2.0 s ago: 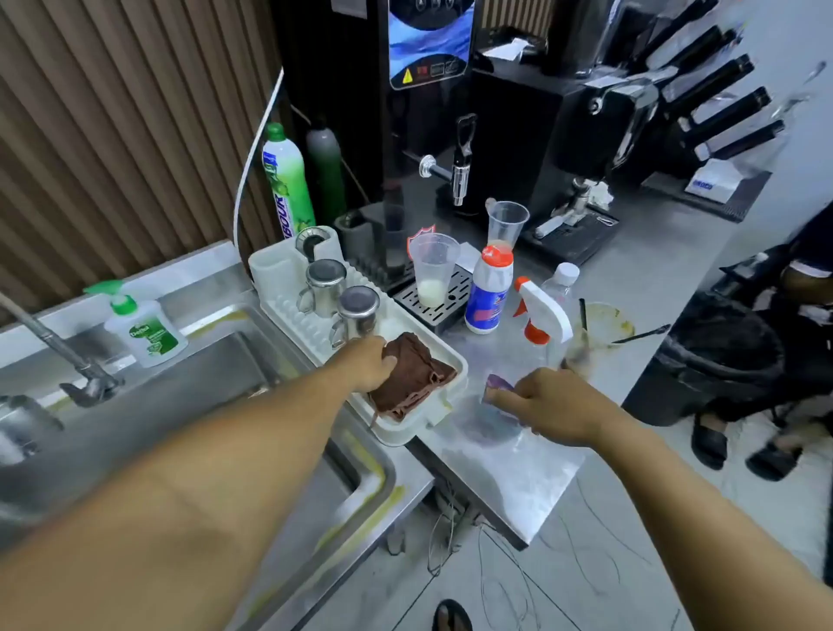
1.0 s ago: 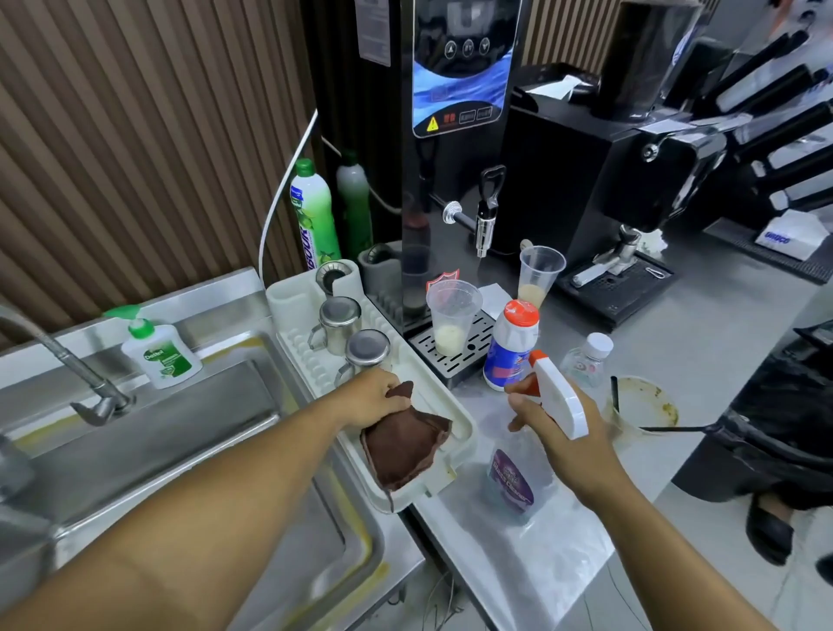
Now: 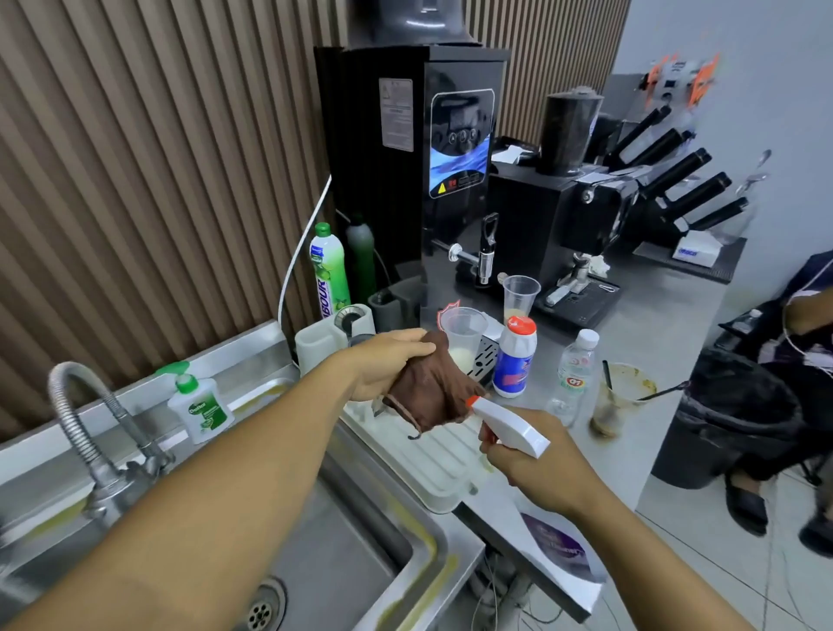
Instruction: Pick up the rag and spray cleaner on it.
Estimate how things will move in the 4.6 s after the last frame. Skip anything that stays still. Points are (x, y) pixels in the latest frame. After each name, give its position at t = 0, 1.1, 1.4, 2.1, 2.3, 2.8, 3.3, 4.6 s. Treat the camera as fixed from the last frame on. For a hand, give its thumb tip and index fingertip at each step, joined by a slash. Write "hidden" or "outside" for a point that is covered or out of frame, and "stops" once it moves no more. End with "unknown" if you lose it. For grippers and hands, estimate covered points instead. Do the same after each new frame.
brown rag: (432, 386) (451, 344) (459, 332) (461, 343) (457, 338) (461, 334) (463, 361) (477, 401)
clear spray bottle with white and orange trigger: (540, 501) (612, 445) (607, 465) (582, 436) (581, 443) (600, 456) (595, 433) (621, 422)
left hand: (433, 348)/(446, 351) (436, 304)/(429, 294) (441, 295)/(452, 284) (446, 304)/(458, 293) (442, 301)/(452, 290) (440, 299)/(456, 289) (447, 327)/(460, 317) (444, 372)/(456, 356)
right hand: (497, 448)/(499, 450) (560, 393)/(563, 395) (553, 419)/(558, 419) (533, 388)/(540, 391) (526, 398)/(533, 401) (545, 410)/(548, 413) (568, 387)/(577, 385) (542, 399)/(533, 424)

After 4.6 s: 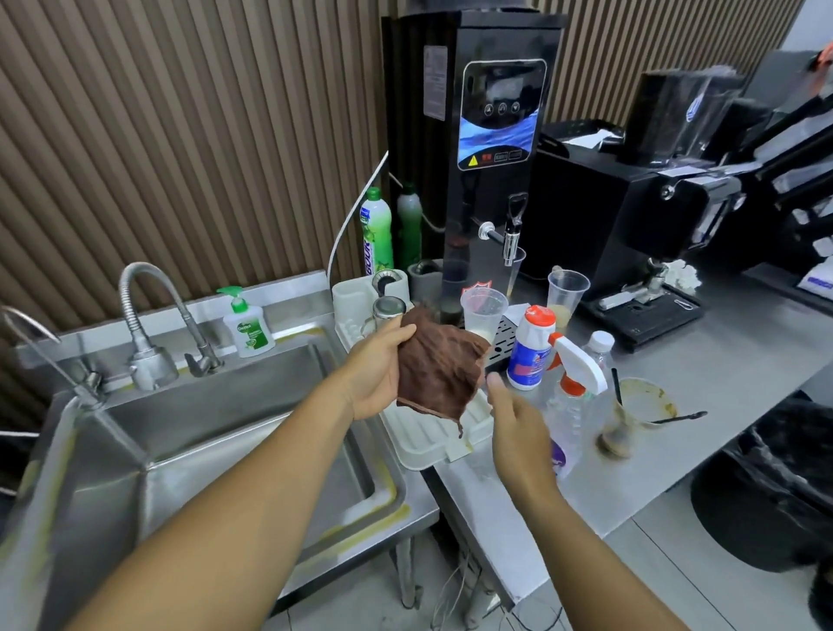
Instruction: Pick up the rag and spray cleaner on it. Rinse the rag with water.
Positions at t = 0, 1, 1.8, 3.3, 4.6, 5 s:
brown rag: (440, 366) (65, 435) (80, 407) (98, 334) (159, 313) (115, 335)
flexible metal hose faucet: (143, 268) (143, 268) (194, 254) (257, 284) (261, 275) (252, 271)
left hand: (413, 330)/(431, 319) (18, 408)/(47, 394) (35, 389)/(89, 383) (141, 336)/(128, 330) (180, 334)/(182, 311) (120, 368)/(125, 332)
right hand: (491, 374)/(477, 395) (81, 374)/(57, 385) (233, 290)/(222, 312) (168, 328)/(182, 322) (195, 341)/(203, 337) (195, 338)/(201, 337)

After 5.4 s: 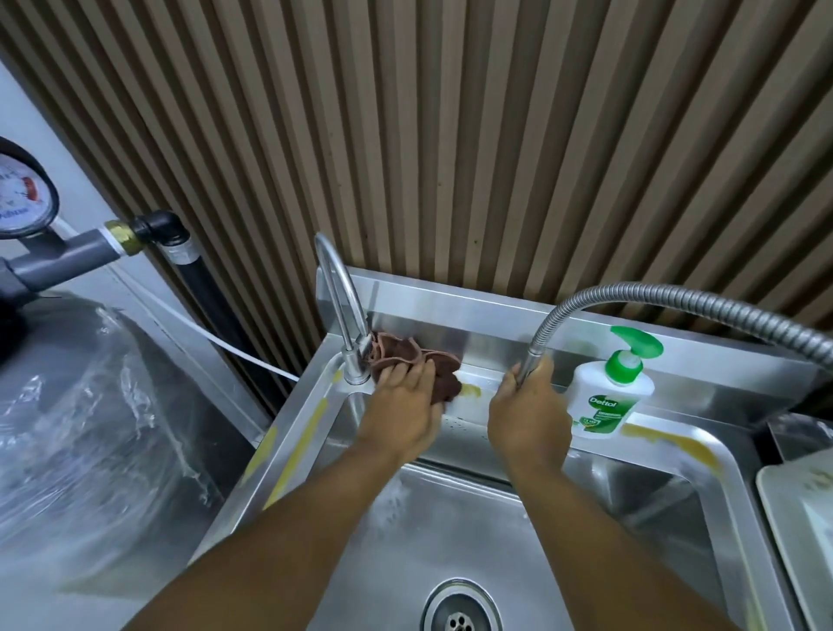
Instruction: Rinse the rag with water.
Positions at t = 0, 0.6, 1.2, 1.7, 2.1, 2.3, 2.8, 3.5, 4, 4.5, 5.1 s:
brown rag: (416, 364) (404, 374) (461, 380) (394, 368) (454, 379) (454, 387) (458, 390) (392, 372) (402, 381) (386, 399) (451, 448)
flexible metal hose faucet: (664, 295) (673, 297) (670, 293) (657, 289) (666, 291) (678, 295) (654, 293) (668, 293) (653, 288) (649, 281) (636, 283)
left hand: (436, 406)/(425, 371) (424, 434)/(412, 363) (467, 434)/(480, 385) (401, 405)/(394, 353) (471, 440)/(467, 387) (449, 436)/(470, 399) (455, 432)/(468, 398) (390, 405)/(392, 353) (400, 414)/(412, 362) (423, 401)/(382, 397) (446, 453)/(448, 433)

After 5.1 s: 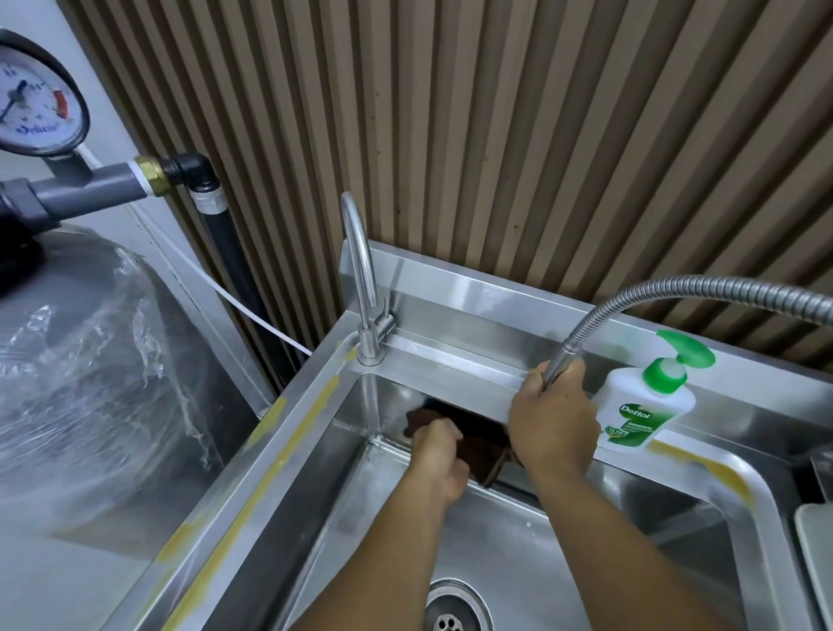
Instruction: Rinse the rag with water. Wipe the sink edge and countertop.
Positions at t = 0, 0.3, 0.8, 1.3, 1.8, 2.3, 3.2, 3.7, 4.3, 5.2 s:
brown rag: (462, 442) (418, 411) (400, 399) (413, 360) (417, 260) (388, 246) (483, 376) (466, 369) (357, 416) (298, 402)
flexible metal hose faucet: (690, 286) (688, 286) (694, 293) (692, 299) (700, 305) (695, 303) (695, 298) (696, 298) (685, 298) (614, 306)
left hand: (457, 447)/(461, 426) (415, 407)/(419, 384) (394, 398)/(399, 375) (420, 350)/(422, 341) (456, 292)/(426, 278) (409, 262)/(369, 232) (488, 423)/(509, 399) (476, 412)/(472, 363) (354, 381)/(370, 380) (341, 433)/(325, 388)
right hand: (542, 369)/(551, 378) (543, 369)/(552, 375) (543, 369)/(551, 376) (541, 368)/(550, 377) (538, 367)/(549, 374) (539, 370)/(548, 376) (540, 372)/(552, 377) (538, 370)/(548, 376) (527, 387)/(553, 377) (406, 479)/(429, 397)

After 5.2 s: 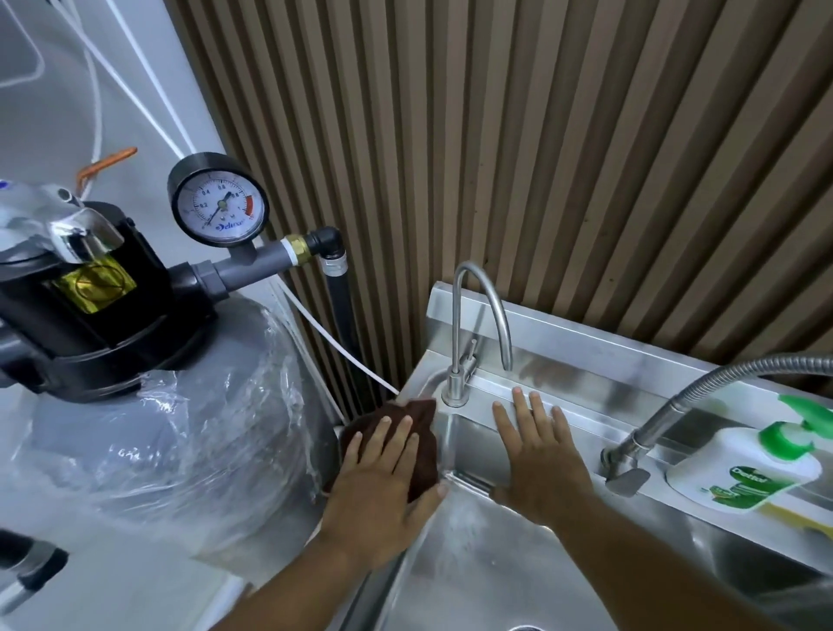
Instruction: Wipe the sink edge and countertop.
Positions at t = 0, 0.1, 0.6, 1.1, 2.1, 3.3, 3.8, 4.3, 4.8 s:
brown rag: (394, 442) (407, 433) (434, 376) (393, 454) (409, 419) (391, 482) (422, 461) (441, 431) (382, 492)
left hand: (439, 476)/(415, 428) (429, 454)/(418, 417) (441, 398)/(438, 360) (421, 489)/(415, 446) (437, 451)/(433, 396) (426, 537)/(419, 472) (455, 497)/(441, 448) (434, 481)/(449, 443) (414, 566)/(404, 521)
right hand: (492, 522)/(509, 438) (497, 514)/(511, 434) (486, 475)/(496, 396) (492, 473)/(497, 395) (499, 469)/(497, 394) (509, 463)/(499, 398) (499, 443)/(497, 398) stops

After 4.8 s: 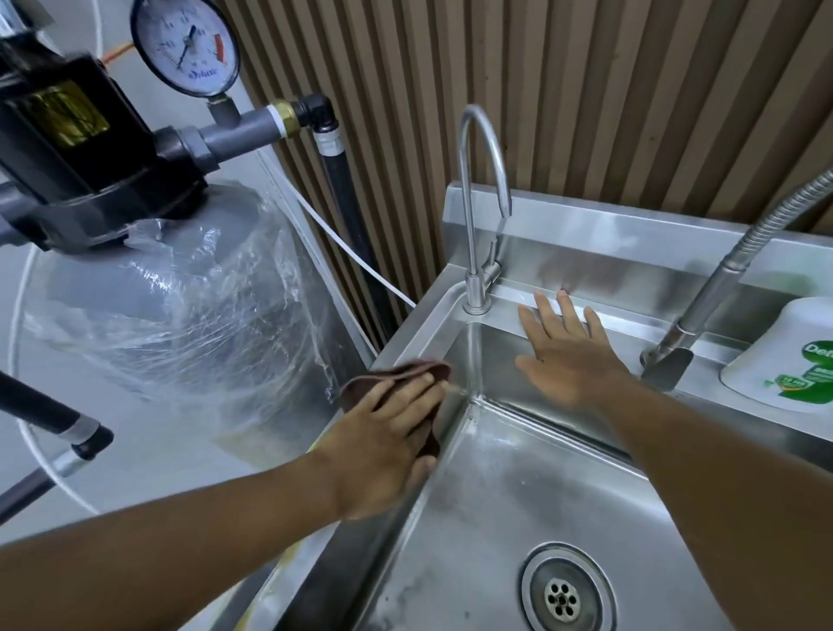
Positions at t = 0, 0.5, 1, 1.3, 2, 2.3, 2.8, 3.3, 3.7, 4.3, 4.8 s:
brown rag: (397, 394) (447, 310) (453, 309) (435, 334) (458, 309) (454, 318) (436, 355) (379, 436) (448, 317) (390, 375) (418, 340)
left hand: (428, 461)/(422, 426) (475, 337)/(457, 277) (476, 348)/(454, 264) (453, 374)/(445, 301) (482, 348)/(453, 260) (469, 347)/(459, 281) (461, 390)/(448, 319) (406, 490)/(391, 411) (469, 347)/(441, 282) (436, 403)/(404, 345) (441, 369)/(425, 308)

